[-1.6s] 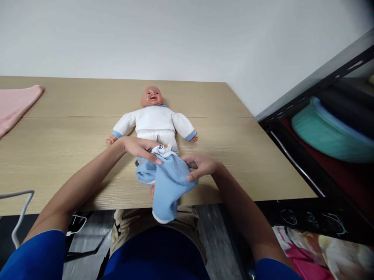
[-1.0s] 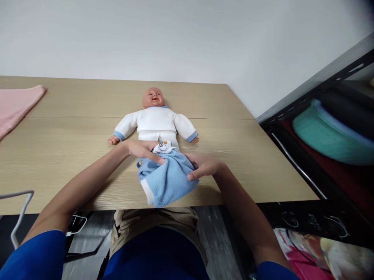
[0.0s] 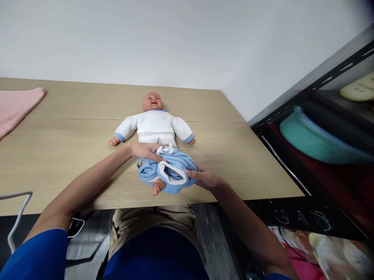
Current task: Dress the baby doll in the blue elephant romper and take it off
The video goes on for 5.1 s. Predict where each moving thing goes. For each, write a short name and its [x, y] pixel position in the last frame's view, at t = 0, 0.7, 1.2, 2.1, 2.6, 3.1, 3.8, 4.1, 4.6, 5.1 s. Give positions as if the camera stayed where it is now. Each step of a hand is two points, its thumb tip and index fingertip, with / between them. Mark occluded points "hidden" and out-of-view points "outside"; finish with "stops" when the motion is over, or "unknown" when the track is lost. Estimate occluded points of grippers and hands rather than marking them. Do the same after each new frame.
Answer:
blue elephant romper: [168, 168] [171, 175] [175, 179] [174, 181] [172, 176] [170, 167] [165, 162] [164, 160] [164, 158] [161, 147]
left hand: [167, 168]/[171, 167] [177, 168]/[175, 167] [170, 180]/[169, 166] [171, 183]/[172, 166] [176, 179]/[175, 159] [169, 172]/[170, 165] [150, 172]/[145, 164] [148, 158]/[142, 158] [149, 151]/[145, 149] [148, 135]/[142, 139]
right hand: [183, 172]/[168, 164] [180, 174]/[180, 165] [182, 181]/[181, 176] [185, 186]/[186, 178] [177, 180]/[185, 170] [184, 171]/[182, 161] [181, 152]/[180, 153] [177, 143]/[178, 145] [176, 145]/[178, 146] [169, 131]/[172, 133]

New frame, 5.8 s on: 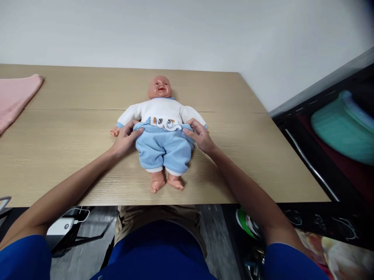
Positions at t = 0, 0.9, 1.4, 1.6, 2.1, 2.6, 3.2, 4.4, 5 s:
baby doll in white top: [162, 114] [162, 121] [164, 118] [163, 120] [164, 122] [163, 122] [163, 122] [160, 122] [159, 125]
blue elephant romper: [164, 143] [163, 136] [164, 132] [163, 134] [163, 138] [164, 139] [160, 138] [158, 138] [157, 139]
left hand: [147, 127]/[142, 129] [144, 118]/[144, 121] [146, 122]/[145, 121] [144, 119]/[144, 119] [139, 116]/[139, 121] [136, 112]/[136, 118] [136, 113]/[136, 117] [125, 113]/[127, 119] [133, 105]/[131, 109]
right hand: [182, 127]/[185, 128] [185, 118]/[179, 118] [187, 121]/[181, 118] [186, 121]/[183, 115] [185, 120]/[187, 121] [184, 118]/[188, 117] [152, 103]/[150, 101] [140, 115]/[140, 114] [148, 113]/[148, 103]

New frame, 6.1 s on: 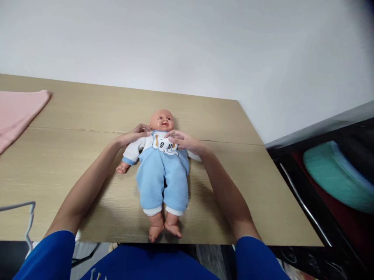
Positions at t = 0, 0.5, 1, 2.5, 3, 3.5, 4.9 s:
left hand: [152, 134]/[150, 130] [151, 137]/[146, 132] [189, 145]/[186, 144] [183, 141]/[182, 141] [180, 136]/[180, 136] [174, 137]/[179, 136] [153, 192]/[154, 184]
right hand: [168, 139]/[166, 138] [189, 149]/[191, 141] [206, 150]/[212, 140] [192, 143]/[190, 149] unknown

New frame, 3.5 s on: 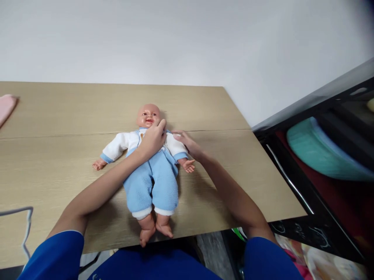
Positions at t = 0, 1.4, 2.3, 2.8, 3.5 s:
baby doll in white top: [150, 150] [151, 152] [151, 152] [151, 152] [149, 159]
left hand: [161, 132]/[166, 131] [142, 193]/[141, 185] [118, 190]/[113, 180] [118, 154]/[109, 144] [171, 139]/[168, 122]
right hand: [172, 136]/[169, 133] [184, 157]/[183, 147] [208, 195]/[209, 187] [195, 153]/[200, 138] [167, 145]/[174, 124]

